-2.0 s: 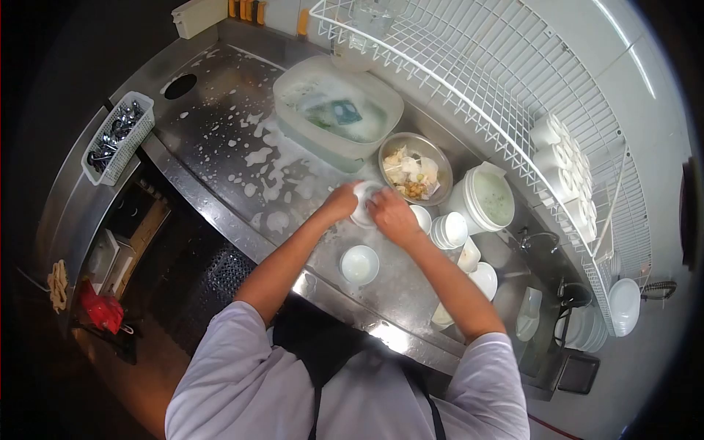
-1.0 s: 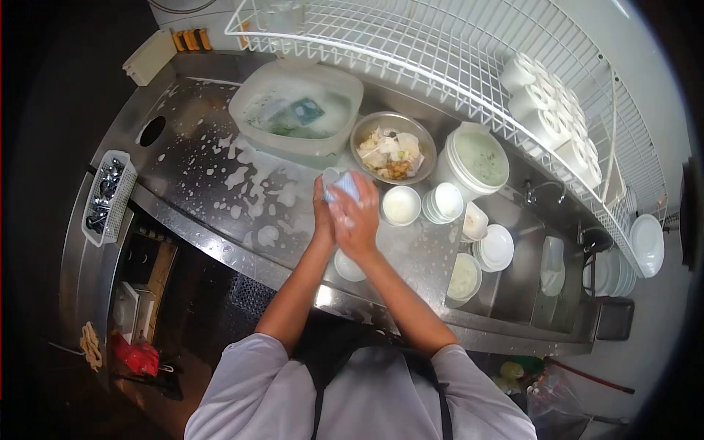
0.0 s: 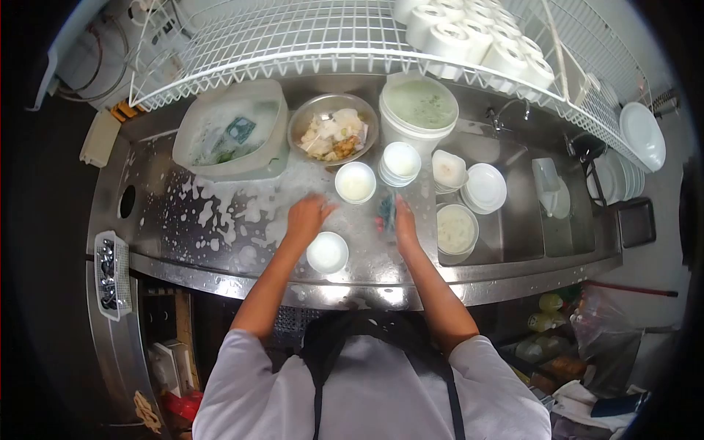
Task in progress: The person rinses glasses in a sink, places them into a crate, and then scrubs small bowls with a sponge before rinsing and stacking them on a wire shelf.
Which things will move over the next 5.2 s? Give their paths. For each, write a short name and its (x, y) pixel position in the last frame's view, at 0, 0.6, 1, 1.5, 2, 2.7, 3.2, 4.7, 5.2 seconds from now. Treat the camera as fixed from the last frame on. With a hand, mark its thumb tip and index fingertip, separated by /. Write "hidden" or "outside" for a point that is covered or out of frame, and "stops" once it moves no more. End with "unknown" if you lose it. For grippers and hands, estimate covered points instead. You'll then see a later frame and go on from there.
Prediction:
blue and green sponge: (387, 211) (374, 188) (340, 187) (312, 184) (282, 181) (291, 189) (306, 201) (422, 102) (432, 194)
small white bowl: (355, 183) (355, 188) (337, 187) (310, 180) (311, 209) (304, 184) (312, 202) (328, 253) (328, 253)
left hand: (333, 209)/(323, 204) (337, 179)/(345, 165) (317, 194)/(321, 163) (290, 184)/(292, 177) (300, 197)/(307, 192) (285, 176)/(300, 168) (311, 204)/(307, 191) (327, 213)/(311, 218) (335, 178)/(332, 176)
right hand: (395, 199)/(389, 200) (371, 185)/(380, 177) (343, 200)/(334, 189) (294, 202)/(287, 192) (289, 184)/(285, 179) (281, 200)/(281, 193) (289, 192)/(298, 185) (421, 108)/(427, 93) (429, 205)/(431, 184)

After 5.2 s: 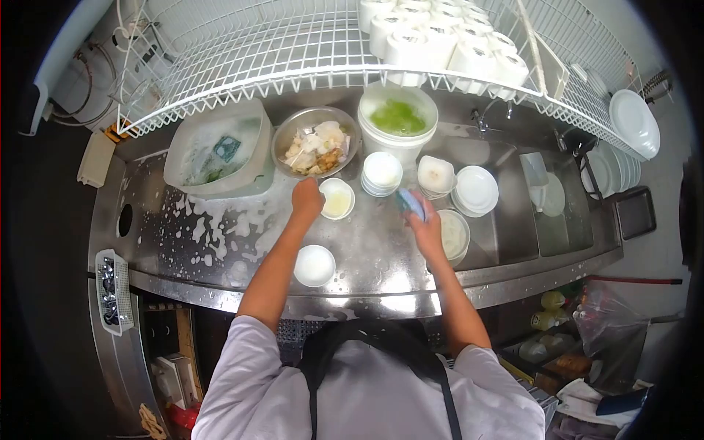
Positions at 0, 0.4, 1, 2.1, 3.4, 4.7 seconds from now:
blue and green sponge: (411, 203) (355, 209) (295, 204) (282, 201) hidden (349, 185)
small white bowl: (336, 198) (320, 197) (285, 211) (294, 210) (293, 204) (301, 246)
left hand: (317, 192)/(314, 190) (304, 202)/(307, 181) (278, 222)/(281, 194) (286, 203)/(288, 195) (280, 196)/(281, 192) (283, 238)/(276, 232)
right hand: (409, 214)/(411, 193) (359, 220)/(361, 200) (303, 220)/(295, 212) (292, 216)/(287, 211) (293, 205)/(286, 194) (349, 174)/(360, 184)

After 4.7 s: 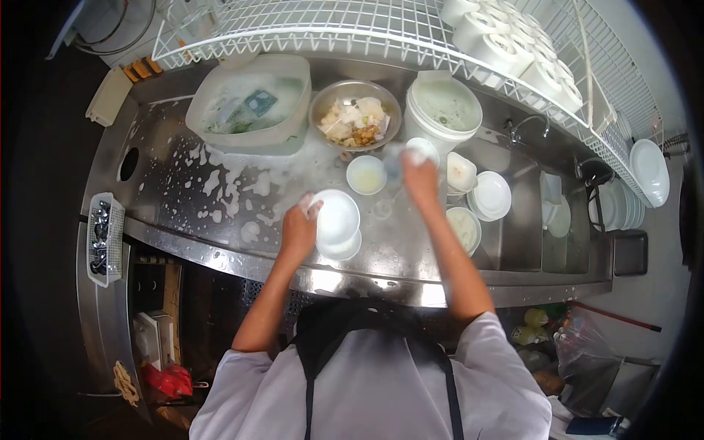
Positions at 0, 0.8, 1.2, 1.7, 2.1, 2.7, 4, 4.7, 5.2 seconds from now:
blue and green sponge: (397, 163) (460, 98) (468, 186) (432, 212) (368, 181) (320, 199) (337, 168) (331, 151) (328, 190)
small white bowl: (333, 216) (338, 239) stops
small white bowl: (366, 175) (366, 175) (370, 176) (369, 172) (352, 189) (320, 177) (325, 178) (329, 187) (297, 184)
left hand: (320, 204)/(310, 197) (345, 188)/(331, 186) (351, 169)/(351, 165) (351, 170)/(358, 153) (343, 201)/(349, 171) (304, 170)/(305, 168) (314, 162)/(324, 155) (326, 165)/(336, 157) (295, 168)/(313, 159)
right hand: (402, 152)/(406, 165) (458, 107)/(463, 95) (467, 199)/(471, 180) (431, 223)/(436, 205) (368, 202)/(361, 190) (322, 208)/(317, 197) (323, 165)/(330, 158) (332, 143)/(320, 144) (332, 189)/(331, 169)

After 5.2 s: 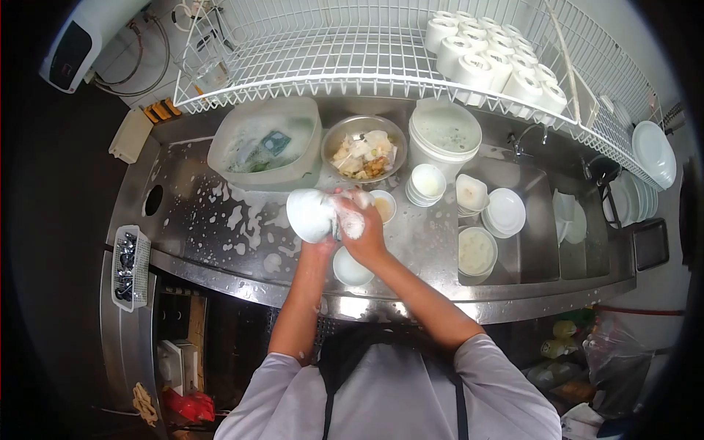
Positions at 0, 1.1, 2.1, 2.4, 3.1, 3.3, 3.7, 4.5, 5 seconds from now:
blue and green sponge: (338, 218) (349, 212) (450, 132) (460, 118) (517, 249) (504, 242) (393, 176) (347, 216) (344, 205)
small white bowl: (311, 214) (318, 211) (357, 265) stops
small white bowl: (381, 207) (381, 207) (381, 207) (381, 207) (376, 178) (365, 135) (368, 166) (343, 204) (341, 205)
left hand: (308, 201)/(324, 191) (320, 200)/(326, 197) (352, 252)/(340, 247) (361, 214)/(349, 213) (366, 187)/(371, 180) (353, 146)/(364, 124) (355, 177)/(357, 146) (337, 213)/(337, 181) (329, 203)/(329, 194)
right hand: (341, 217)/(339, 198) (349, 219)/(347, 202) (445, 139)/(452, 125) (453, 123)/(458, 118) (517, 253)/(518, 243) (504, 246)/(506, 237) (397, 185)/(400, 162) (354, 217)/(344, 208) (351, 218)/(341, 209)

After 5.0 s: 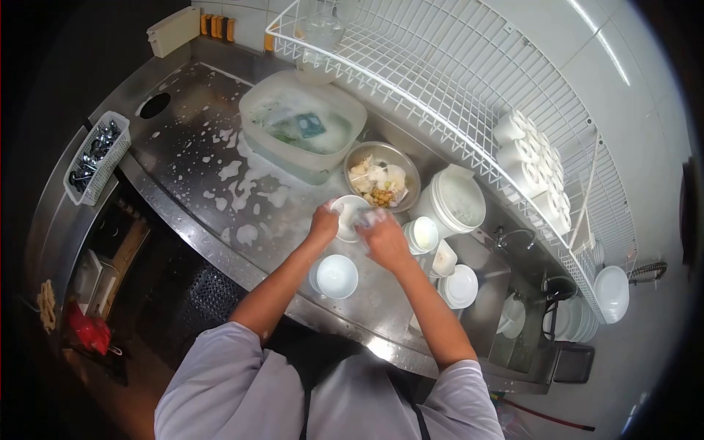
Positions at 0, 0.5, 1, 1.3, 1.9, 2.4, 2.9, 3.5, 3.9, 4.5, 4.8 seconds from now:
blue and green sponge: (364, 221) (380, 224) (368, 212) (352, 225) (388, 197) (383, 222) (369, 239) (387, 228) (445, 209) (458, 200) (485, 202)
small white bowl: (350, 218) (361, 215) (368, 232) (359, 209) (374, 225) (356, 212) (351, 203) (363, 223) (352, 235) (338, 276) (339, 277)
left hand: (339, 209)/(342, 202) (361, 209)/(364, 200) (365, 219)/(368, 206) (359, 208)/(370, 206) (380, 209)/(387, 205) (357, 195)/(374, 193) (351, 185)/(371, 177) (371, 210)/(372, 200) (348, 217)/(343, 207) (343, 263)/(331, 256) (400, 236)/(384, 231)
right hand: (364, 236)/(360, 224) (376, 219)/(371, 208) (369, 203)/(377, 197) (347, 247)/(348, 238) (396, 198)/(389, 189) (379, 226)/(384, 210) (360, 239)/(378, 217) (396, 216)/(387, 203) (450, 204)/(445, 206) (454, 209)/(457, 208) (480, 210)/(487, 200)

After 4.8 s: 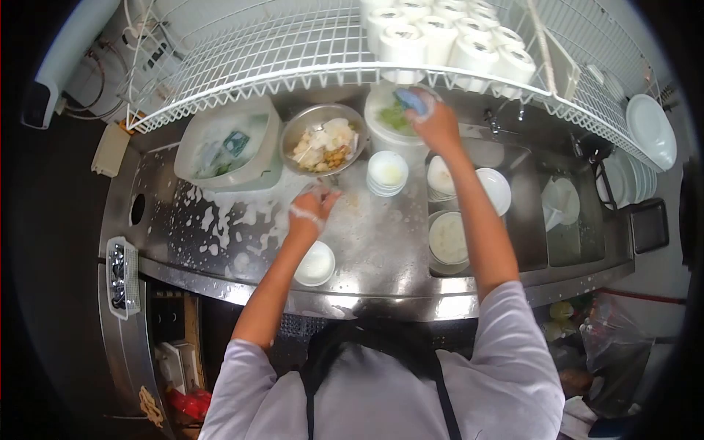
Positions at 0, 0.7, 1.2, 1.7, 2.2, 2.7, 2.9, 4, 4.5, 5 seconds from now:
blue and green sponge: (410, 101) (437, 218) (356, 184) (313, 188) (289, 192) (302, 194) (297, 207) (289, 200) (290, 176) (292, 182)
small white bowl: (387, 169) (393, 169) (325, 189) (312, 197) (291, 200) (297, 205) (292, 203) (289, 200) (319, 207) (311, 197)
left hand: (339, 195)/(326, 198) (377, 157)/(378, 151) (296, 178)/(327, 169) (299, 186)/(318, 178) (266, 182)/(296, 172) (275, 185)/(307, 178) (271, 184)/(301, 179) (264, 187)/(293, 177) (315, 195)/(321, 182) (300, 188)/(295, 176)
right hand: (409, 114)/(414, 97) (432, 227)/(436, 212) (354, 197)/(361, 169) (309, 197)/(307, 189) (300, 203)/(293, 195) (308, 199)/(299, 186) (297, 215)/(285, 204) (293, 192)/(288, 180) (299, 177)/(296, 166) (300, 192)/(302, 166)

